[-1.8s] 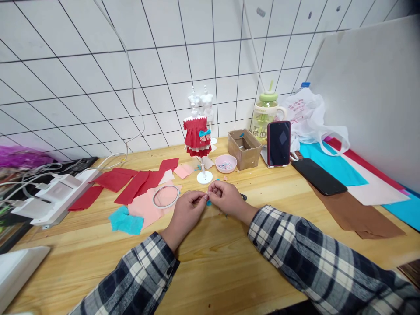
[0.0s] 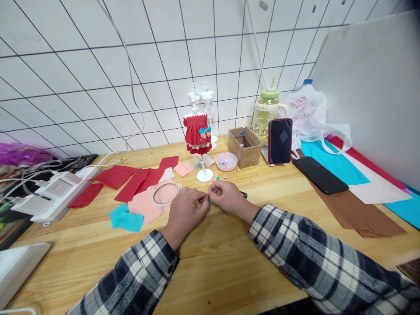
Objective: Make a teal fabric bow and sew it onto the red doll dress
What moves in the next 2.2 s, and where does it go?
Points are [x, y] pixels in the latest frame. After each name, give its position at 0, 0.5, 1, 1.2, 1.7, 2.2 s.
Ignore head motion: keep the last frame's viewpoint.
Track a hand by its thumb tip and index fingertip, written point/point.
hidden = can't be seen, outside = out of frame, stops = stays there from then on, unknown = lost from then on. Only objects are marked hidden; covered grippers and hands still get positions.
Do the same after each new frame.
left hand: [206, 199]/[206, 204] [207, 198]/[210, 200] [210, 200]/[214, 203] [209, 199]/[214, 202] [210, 199]/[214, 201] [205, 197]/[210, 199]
right hand: [210, 196]/[209, 197] [214, 187]/[214, 187] [249, 143]/[250, 143] [250, 148]/[249, 147] [251, 145]/[249, 143] [252, 153]/[249, 140]

